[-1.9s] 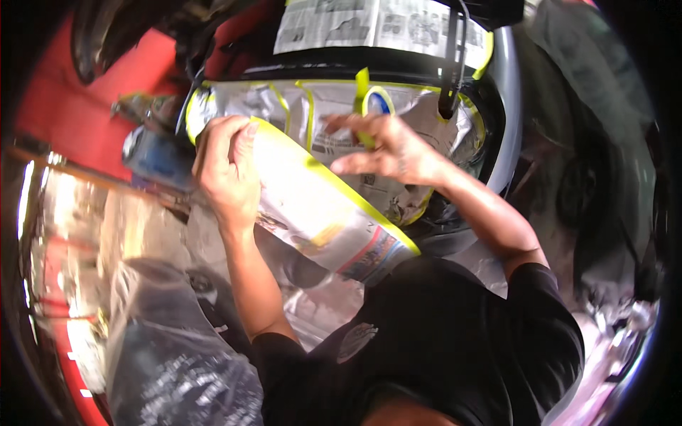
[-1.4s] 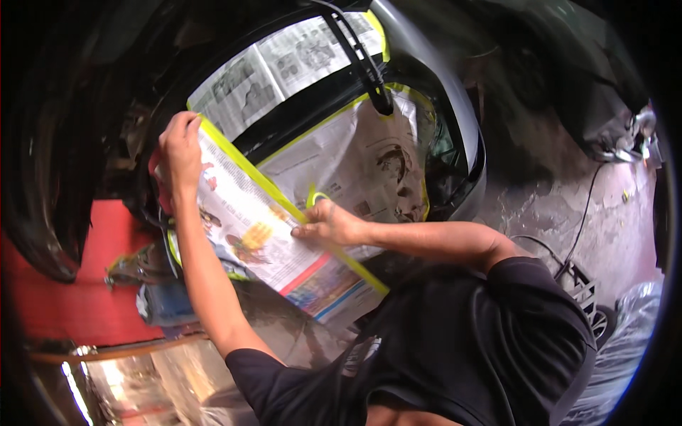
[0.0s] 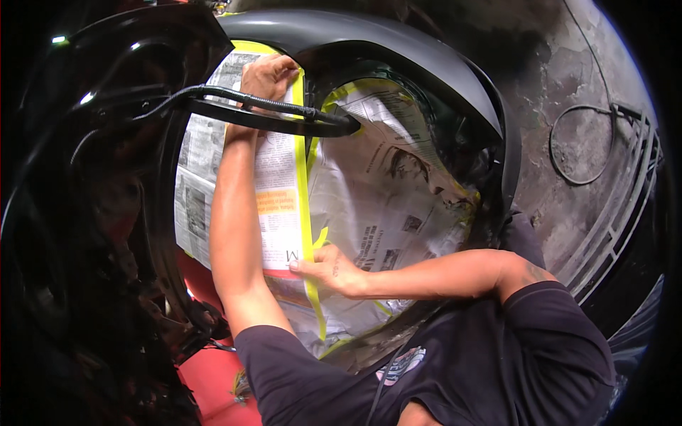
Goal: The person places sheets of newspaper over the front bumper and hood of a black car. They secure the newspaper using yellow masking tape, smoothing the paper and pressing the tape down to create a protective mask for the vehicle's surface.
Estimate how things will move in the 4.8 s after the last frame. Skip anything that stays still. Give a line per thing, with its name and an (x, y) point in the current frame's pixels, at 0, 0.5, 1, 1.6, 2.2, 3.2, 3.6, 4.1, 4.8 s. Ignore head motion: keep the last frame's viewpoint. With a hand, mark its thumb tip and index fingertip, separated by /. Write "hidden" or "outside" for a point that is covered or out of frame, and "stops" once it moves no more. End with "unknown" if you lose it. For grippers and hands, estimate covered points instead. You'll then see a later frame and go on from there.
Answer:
colour newspaper sheet with yellow taped edge: (275, 202) (275, 201) (273, 201) (276, 201) (272, 195) (272, 195) (263, 202) (262, 238) (232, 107)
roll of yellow masking tape: hidden hidden hidden hidden hidden hidden hidden (316, 165) (249, 81)
left hand: (296, 72)/(294, 65) (300, 73)/(297, 69) (300, 73)/(298, 68) (307, 71)/(297, 66) (303, 82)/(294, 70) (289, 334)/(300, 314) (278, 317)/(279, 306) (274, 320)/(274, 311) unknown
right hand: (293, 267)/(292, 271) (291, 268)/(288, 272) (287, 268)/(284, 270) (287, 277)/(289, 288) (283, 289)/(294, 301) (287, 294)/(289, 296) (283, 288)/(289, 289) (359, 183)/(351, 187) (291, 68)/(289, 76)

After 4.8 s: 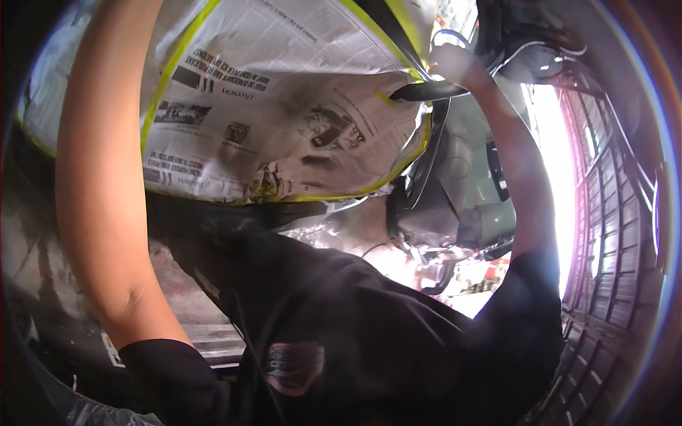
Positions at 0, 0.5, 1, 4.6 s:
colour newspaper sheet with yellow taped edge: (439, 16) (439, 11) (421, 6) (414, 3)
right hand: (438, 71)/(433, 65) (441, 69)/(433, 65) (440, 62)/(436, 61) (430, 60)/(420, 54)

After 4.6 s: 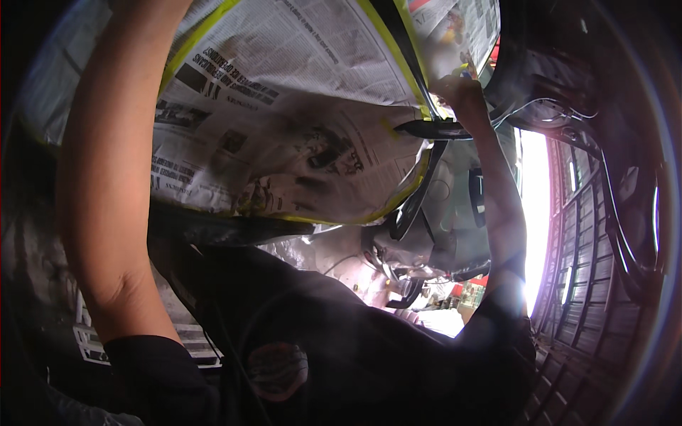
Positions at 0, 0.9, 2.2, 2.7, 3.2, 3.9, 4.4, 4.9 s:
colour newspaper sheet with yellow taped edge: (448, 45) (451, 26) (448, 14) (453, 17) (454, 15) (456, 18) (459, 16) (438, 26)
roll of yellow masking tape: (465, 77) (458, 52) (440, 1) outside outside outside outside (433, 82)
right hand: (439, 96)/(431, 88) (422, 63)/(417, 62) (397, 13)/(396, 15) outside outside outside outside (385, 86)/(385, 78)

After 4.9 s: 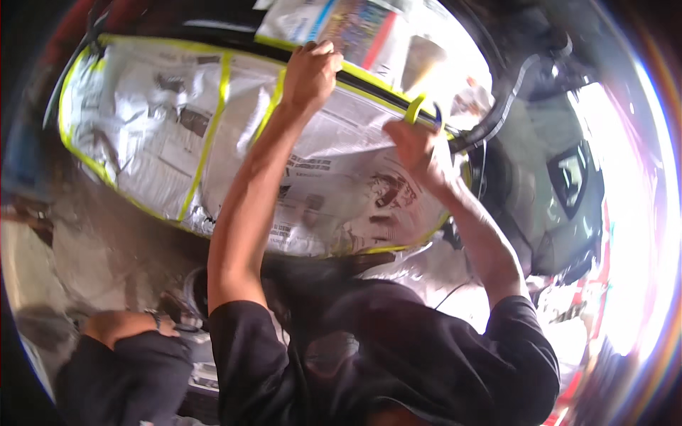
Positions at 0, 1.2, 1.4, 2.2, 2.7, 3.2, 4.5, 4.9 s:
colour newspaper sheet with yellow taped edge: (416, 62) (416, 62) (416, 62) (408, 73) (418, 83) (434, 72) stops
roll of yellow masking tape: (424, 115) (496, 188) (494, 177) (477, 123) (480, 131) (497, 157) (474, 179) (459, 175)
left hand: (336, 63)/(337, 66) (436, 118)/(442, 114) (444, 125)/(458, 123) (427, 65)/(433, 50) (438, 59)/(436, 55) (473, 102)/(469, 104) (441, 64)/(444, 58) (461, 84)/(469, 69)
right hand: (390, 136)/(389, 130) (479, 184)/(484, 172) (478, 174)/(486, 159) (466, 113)/(466, 101) (471, 129)/(471, 115) (500, 170)/(492, 160) (482, 154)/(480, 147) (466, 150)/(467, 133)

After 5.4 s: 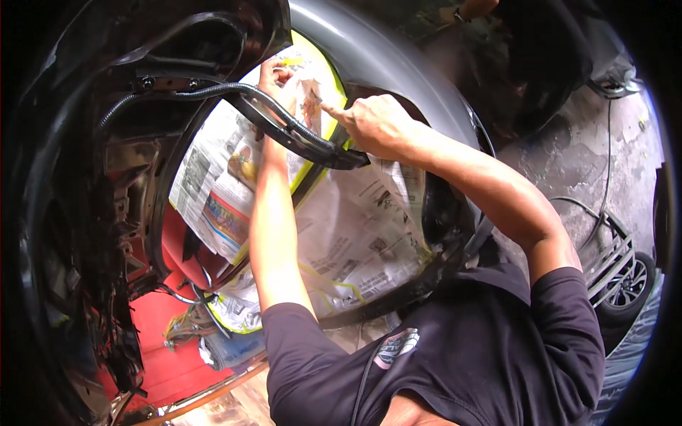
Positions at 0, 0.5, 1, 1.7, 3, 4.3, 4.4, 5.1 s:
roll of yellow masking tape: (393, 149) (389, 149) (387, 151) (385, 152) (381, 172) (359, 110) (353, 110) (353, 113)
left hand: (300, 77)/(285, 63) (299, 76)/(290, 58) (312, 79)/(306, 81) (310, 71)/(298, 68) (392, 195)/(377, 180) (277, 145)/(273, 133) (278, 138)/(274, 125) (318, 86)/(318, 89)
right hand: (356, 129)/(338, 108) (357, 120)/(335, 97) (357, 128)/(339, 96) (355, 121)/(337, 99) (417, 170)/(411, 158) (367, 120)/(367, 109) (357, 118)/(359, 108) (351, 121)/(346, 100)

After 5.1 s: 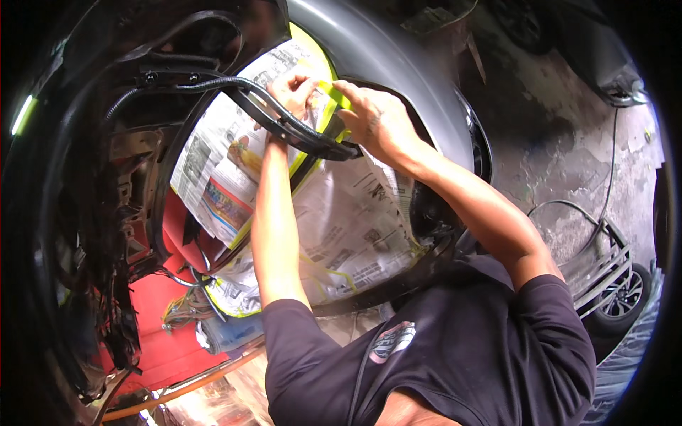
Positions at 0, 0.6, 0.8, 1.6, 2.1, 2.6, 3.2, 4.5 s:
roll of yellow masking tape: (346, 106) (377, 143) (377, 144) (377, 143) (397, 133) (345, 155) (297, 176) (246, 137)
left hand: (316, 79)/(316, 82) (315, 69)/(312, 68) (316, 69)/(314, 68) (339, 87)/(321, 76) (332, 99)/(325, 84) (300, 175)/(281, 153) (279, 193)/(266, 172) (261, 152)/(248, 142)
right hand: (344, 114)/(340, 93) (368, 116)/(366, 114) (367, 121)/(370, 120) (365, 118)/(361, 115) (391, 113)/(377, 92) (337, 209)/(316, 201) (302, 196)/(280, 191) (253, 140)/(237, 131)

